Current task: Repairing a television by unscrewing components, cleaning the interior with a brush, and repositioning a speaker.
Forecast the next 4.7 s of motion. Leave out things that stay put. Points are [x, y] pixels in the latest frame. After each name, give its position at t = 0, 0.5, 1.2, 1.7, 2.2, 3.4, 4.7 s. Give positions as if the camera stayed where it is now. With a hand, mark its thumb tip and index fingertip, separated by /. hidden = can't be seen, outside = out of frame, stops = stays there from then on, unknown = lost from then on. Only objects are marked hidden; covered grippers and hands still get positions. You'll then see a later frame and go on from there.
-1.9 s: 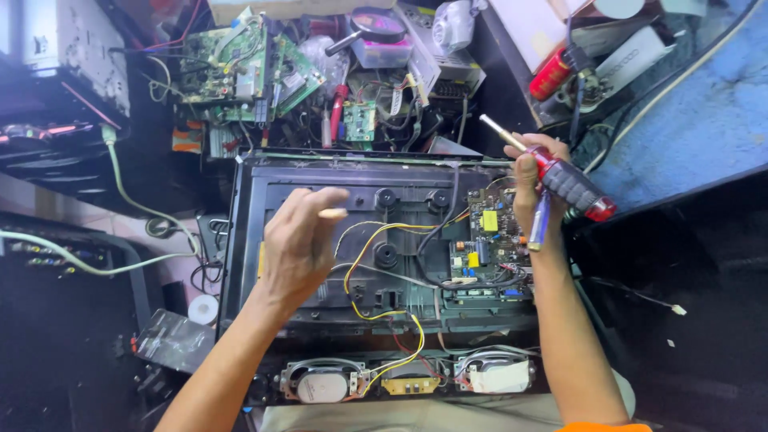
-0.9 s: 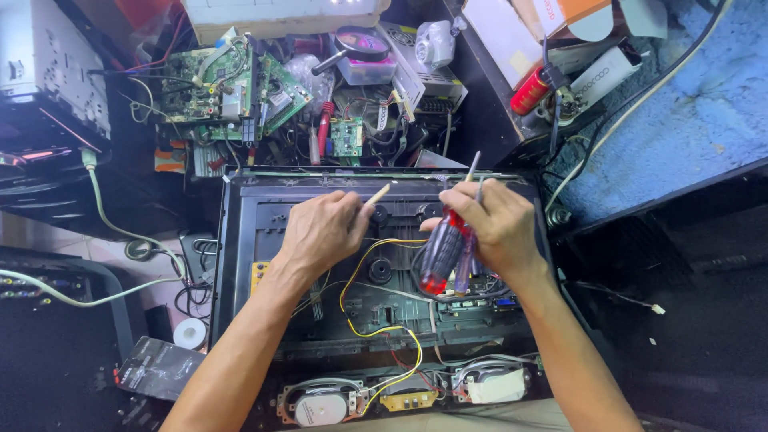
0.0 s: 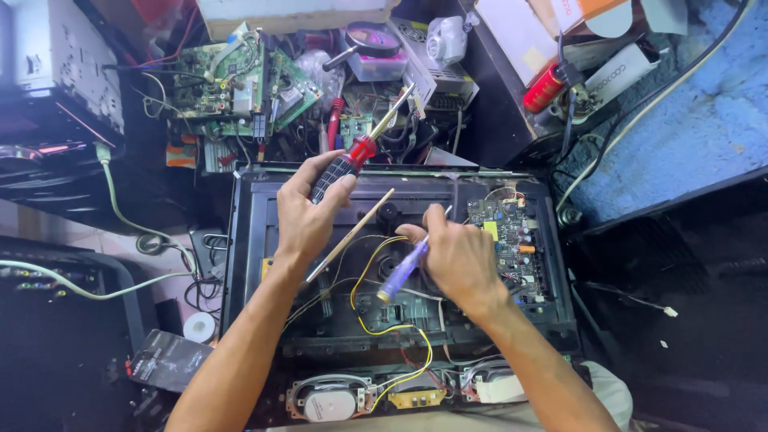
red and black screwdriver: [354, 158] [356, 165] [397, 197] [556, 307] [645, 376] [684, 398] [659, 394]
purple tester screwdriver: [410, 262] [378, 237] [387, 231] stops
left hand: [352, 180]/[343, 151] [358, 184]/[347, 157] [384, 210]/[362, 177] [537, 304]/[526, 245] [643, 399]/[673, 349] outside/[746, 418] outside/[711, 410]
right hand: [403, 232]/[436, 231] [415, 230]/[425, 224] [503, 258]/[513, 219] [551, 343]/[552, 325] [596, 395]/[594, 375] [559, 404]/[561, 401] [540, 398]/[544, 395]

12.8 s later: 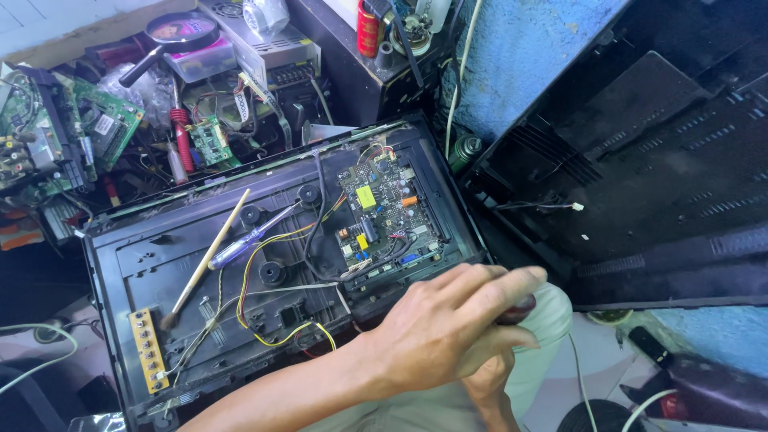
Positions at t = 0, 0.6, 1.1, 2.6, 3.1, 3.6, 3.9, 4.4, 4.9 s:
red and black screwdriver: [516, 311] [426, 238] [428, 240] [442, 371] [444, 370] [441, 372] [420, 372] [425, 379] [424, 387]
left hand: [528, 345]/[535, 274] [459, 271]/[429, 186] [463, 272]/[437, 188] [449, 390]/[455, 338] [448, 387]/[456, 334] [444, 391]/[455, 341] [440, 409]/[469, 375] [415, 424]/[464, 404] [436, 417]/[473, 398]
right hand: [472, 422]/[478, 410] [453, 324]/[453, 309] [443, 355]/[443, 345] unknown

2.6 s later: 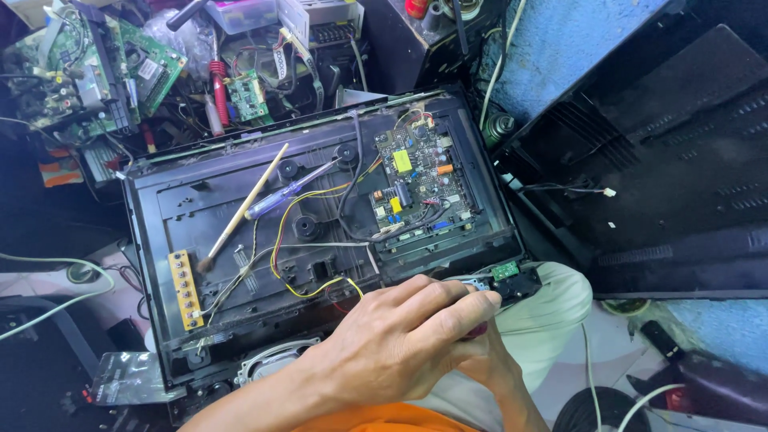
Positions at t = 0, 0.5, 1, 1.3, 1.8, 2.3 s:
red and black screwdriver: [475, 329] [476, 328] [473, 330] [452, 327] [456, 335] [454, 343]
left hand: [479, 348]/[493, 297] [478, 346]/[493, 292] [473, 350]/[491, 300] [470, 365]/[506, 332] [443, 377]/[496, 361] [462, 374]/[506, 356]

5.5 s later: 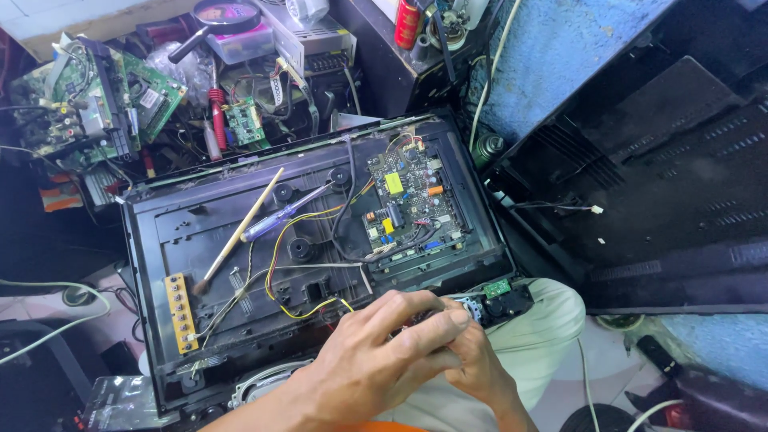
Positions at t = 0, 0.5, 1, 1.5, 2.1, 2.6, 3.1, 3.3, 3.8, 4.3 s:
red and black screwdriver: [418, 322] [416, 321] [382, 284] [344, 259] [231, 254] [162, 212] [174, 216] stops
oval speaker with white tape: [468, 308] [450, 320] [434, 330] [429, 326] [403, 322] [345, 245] [337, 228] [326, 232] [322, 231] [307, 225]
left hand: [453, 359]/[463, 317] [440, 343]/[427, 291] [417, 317]/[391, 261] [385, 293]/[359, 226] [214, 242]/[123, 191] [147, 201]/[69, 166] [172, 201]/[123, 179] [182, 204]/[134, 180] [197, 197]/[148, 174] [232, 196]/[193, 172]

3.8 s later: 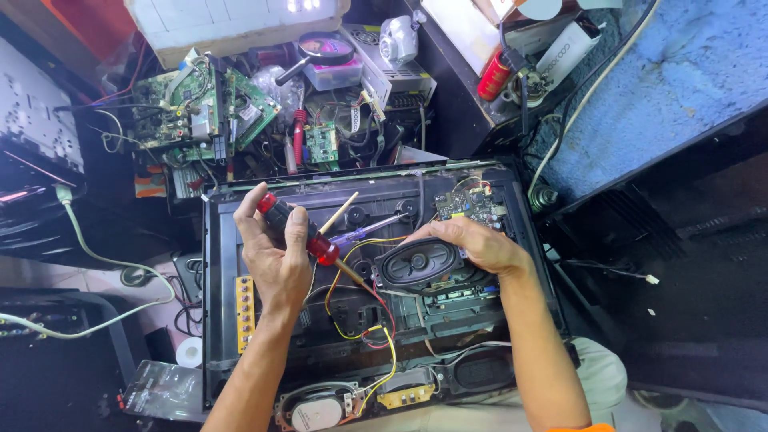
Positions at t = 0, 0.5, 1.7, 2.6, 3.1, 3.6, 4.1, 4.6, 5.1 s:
red and black screwdriver: [312, 239] [304, 234] [293, 264] stops
oval speaker with white tape: [419, 263] [413, 258] [418, 263] [422, 259] [416, 262] [415, 255] [418, 249] stops
left hand: [298, 211]/[260, 185] [322, 212]/[290, 185] [381, 259]/[381, 253] [378, 253]/[396, 225] [380, 257]/[401, 246] [376, 250]/[389, 233] [402, 269]/[398, 242] [395, 260]/[392, 239] [386, 257]/[391, 251]
right hand: [435, 218]/[410, 239] [435, 242]/[407, 233] [438, 233]/[407, 233] [438, 259]/[414, 235] [422, 253]/[410, 247] [419, 256]/[413, 236] [418, 280]/[415, 227] [431, 277]/[407, 219] [423, 251]/[425, 199]

